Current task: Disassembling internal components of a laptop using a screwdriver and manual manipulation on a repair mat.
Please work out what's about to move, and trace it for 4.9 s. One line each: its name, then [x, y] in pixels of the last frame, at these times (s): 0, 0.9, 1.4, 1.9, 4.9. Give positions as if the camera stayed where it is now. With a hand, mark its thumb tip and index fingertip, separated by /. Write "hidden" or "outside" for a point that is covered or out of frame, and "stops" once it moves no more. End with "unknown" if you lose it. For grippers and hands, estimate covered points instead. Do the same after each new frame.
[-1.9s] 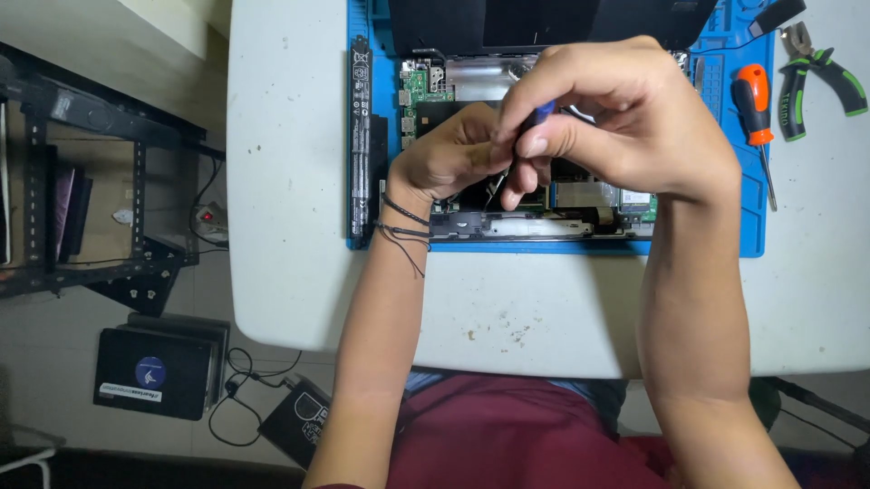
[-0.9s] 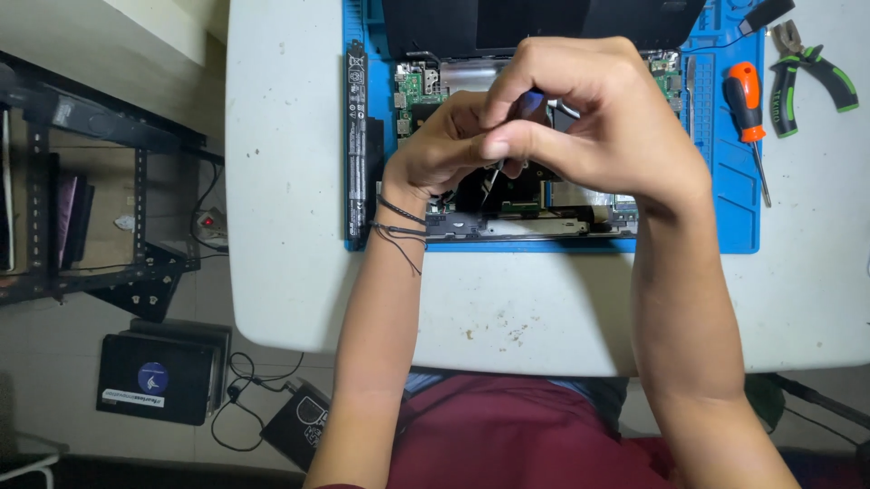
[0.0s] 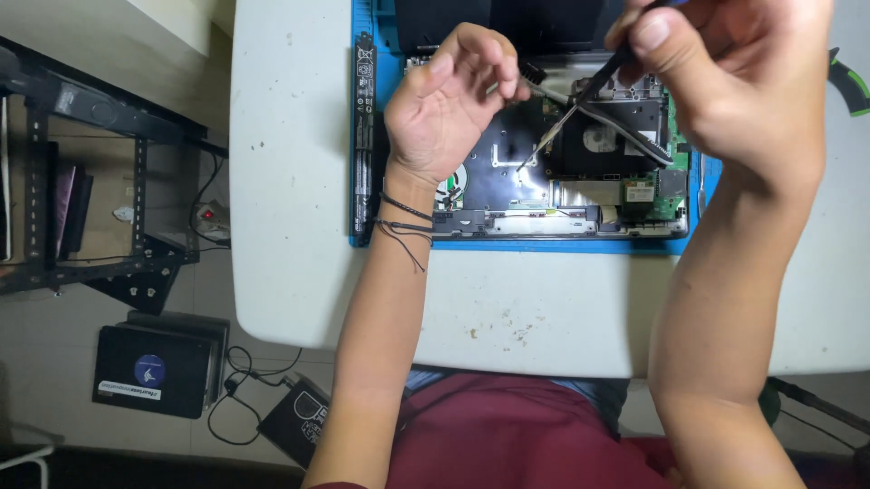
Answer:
black precision screwdriver with blue cap: [595, 84] [634, 62] [638, 60] [642, 59] [689, 47]
left hand: [447, 70]/[491, 65] [538, 137]/[550, 104] [548, 142]/[550, 109] [553, 147]/[550, 111] [552, 134]/[547, 108]

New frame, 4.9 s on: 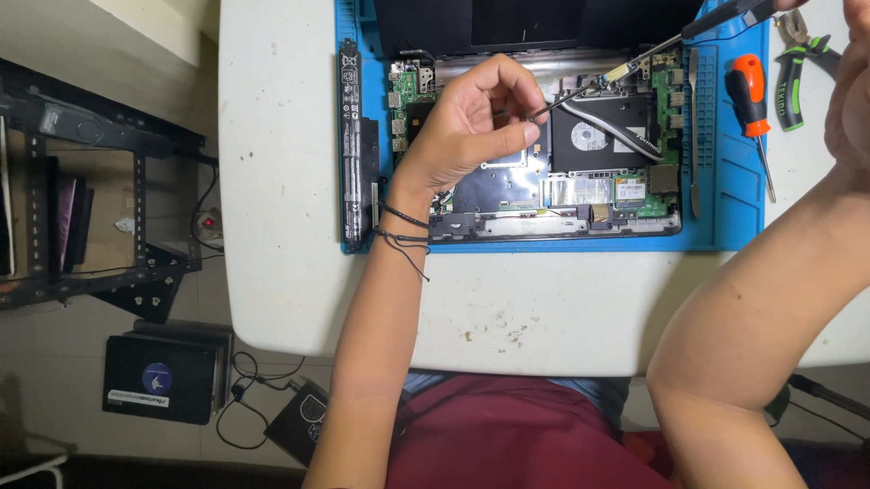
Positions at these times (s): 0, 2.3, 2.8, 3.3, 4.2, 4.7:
black precision screwdriver with blue cap: [672, 42] hidden [550, 25] [505, 43] [505, 45] [494, 47]
left hand: [538, 134]/[532, 108] [535, 193]/[559, 190] [529, 174]/[518, 137] [514, 157]/[516, 132] [509, 153]/[515, 133] [544, 183]/[516, 129]

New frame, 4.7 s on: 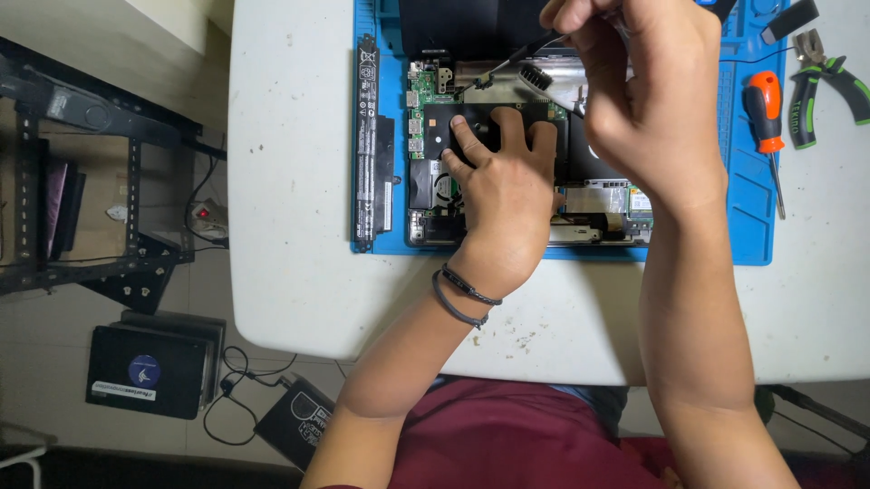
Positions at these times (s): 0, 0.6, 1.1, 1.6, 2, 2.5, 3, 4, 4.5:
black precision screwdriver with blue cap: [525, 52] [531, 51] [529, 53] [524, 54] [528, 52] [526, 55] [523, 55] [514, 55] [484, 50]
left hand: [553, 190]/[530, 134] [550, 182]/[531, 133] [552, 187]/[531, 135] [564, 198]/[532, 132] [562, 201]/[532, 133] [560, 200]/[533, 132] [560, 194]/[534, 132] [546, 188]/[527, 141] [539, 181]/[526, 117]
right hand: [592, 12]/[571, 33] [600, 1]/[581, 26] [594, 7]/[579, 29] [587, 10]/[568, 33] [602, 4]/[578, 26] [595, 4]/[574, 28] [591, 4]/[569, 30] [573, 21]/[543, 32] [508, 10]/[506, 31]

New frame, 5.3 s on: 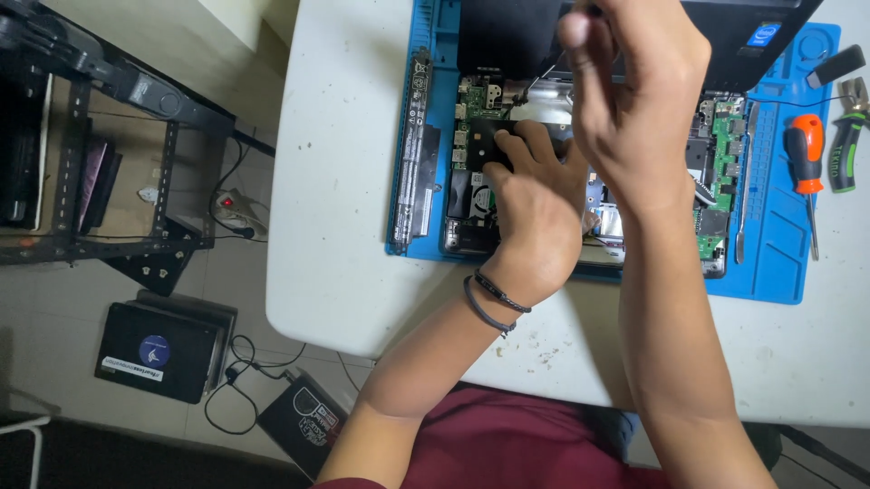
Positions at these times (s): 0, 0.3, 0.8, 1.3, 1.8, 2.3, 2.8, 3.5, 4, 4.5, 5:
black precision screwdriver with blue cap: [555, 64] [553, 67] [551, 59] [563, 61] [564, 57] [569, 53] [568, 56] [565, 63] [723, 64] [740, 105] [740, 100]
left hand: [587, 219]/[564, 133] [587, 216]/[560, 132] [587, 214]/[543, 140] [585, 216]/[557, 138] [581, 218]/[541, 130] [587, 220]/[560, 130] [587, 220]/[554, 128] [578, 204]/[545, 135] [593, 219]/[561, 153] [593, 217]/[555, 154] [609, 196]/[569, 155]
right hand: [584, 7]/[574, 43] [575, 11]/[567, 2] [573, 13]/outside [560, 15]/[568, 1] [571, 21]/[567, 22] [592, 20]/[572, 27] [578, 28]/[569, 12] [580, 29]/[573, 39] outside/[793, 57] [842, 12]/[847, 24] [808, 27]/[836, 26]

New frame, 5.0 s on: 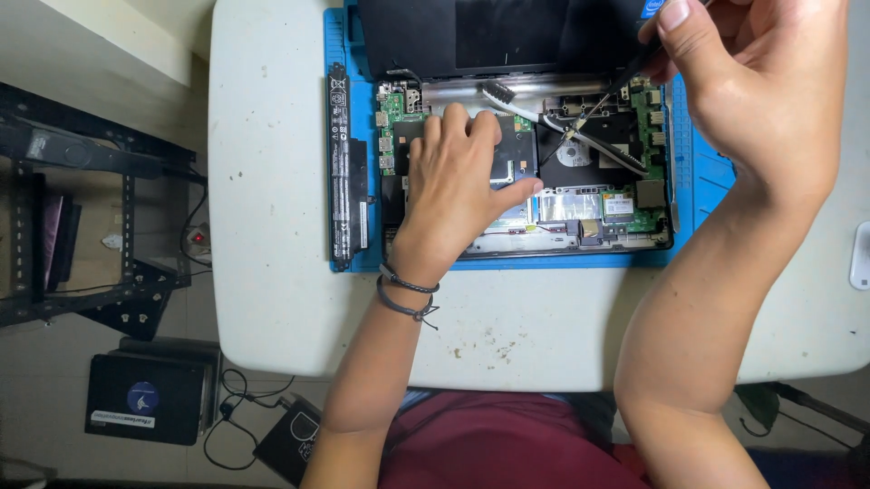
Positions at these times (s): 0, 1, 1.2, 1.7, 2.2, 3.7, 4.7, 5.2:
black precision screwdriver with blue cap: [625, 76] [600, 78] [600, 88] [605, 96] [610, 93] [639, 60] [647, 68] [637, 70]
left hand: [536, 184]/[489, 150] [539, 138]/[539, 123] [535, 137]/[536, 122] [516, 145]/[535, 125] [520, 143]/[531, 134] [510, 95]/[506, 108] [527, 102]/[532, 111] [534, 108]/[538, 111]
right hand: outside [659, 24]/[670, 5] [649, 57]/[655, 41] [653, 82]/[636, 73] [665, 68]/[649, 63] [707, 19]/[731, 7] [725, 16]/[733, 17] [704, 20]/[713, 32]

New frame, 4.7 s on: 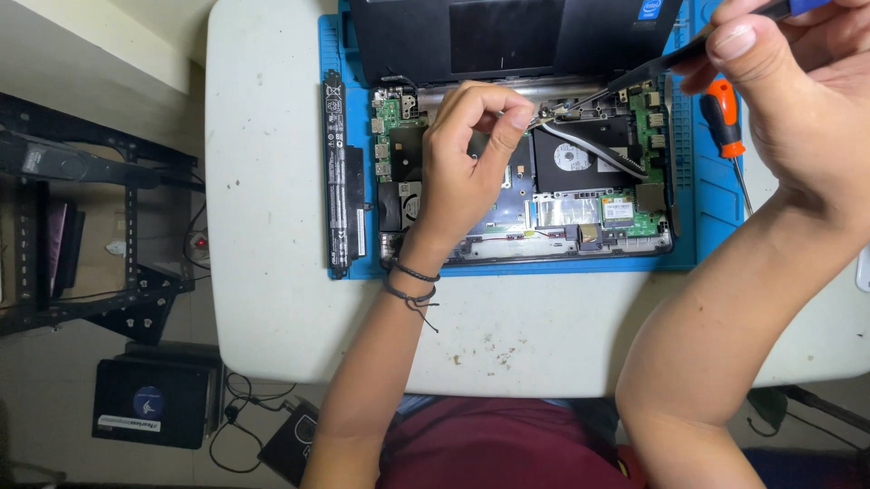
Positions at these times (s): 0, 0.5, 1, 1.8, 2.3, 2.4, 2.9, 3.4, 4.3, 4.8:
black precision screwdriver with blue cap: [642, 75] [631, 77] [640, 74] [684, 52] [686, 48] [683, 50] [672, 64] [685, 54] [494, 68] [451, 76]
left hand: [520, 111]/[525, 120] [527, 118]/[531, 120] [498, 103]/[513, 100] [507, 113]/[519, 96] [511, 113]/[509, 99] [513, 116]/[510, 98] [516, 126]/[528, 115] [477, 162]/[483, 140] [501, 200]/[497, 165] [499, 210]/[490, 156]
right hand: [722, 20]/[730, 21] [700, 25]/[709, 36] [727, 17]/[727, 12] [846, 33]/[798, 46] [842, 25]/[795, 43] [844, 25]/[796, 42] [823, 33]/[779, 49] [844, 36]/[795, 47] [527, 19]/[533, 51] [462, 51]/[477, 66]

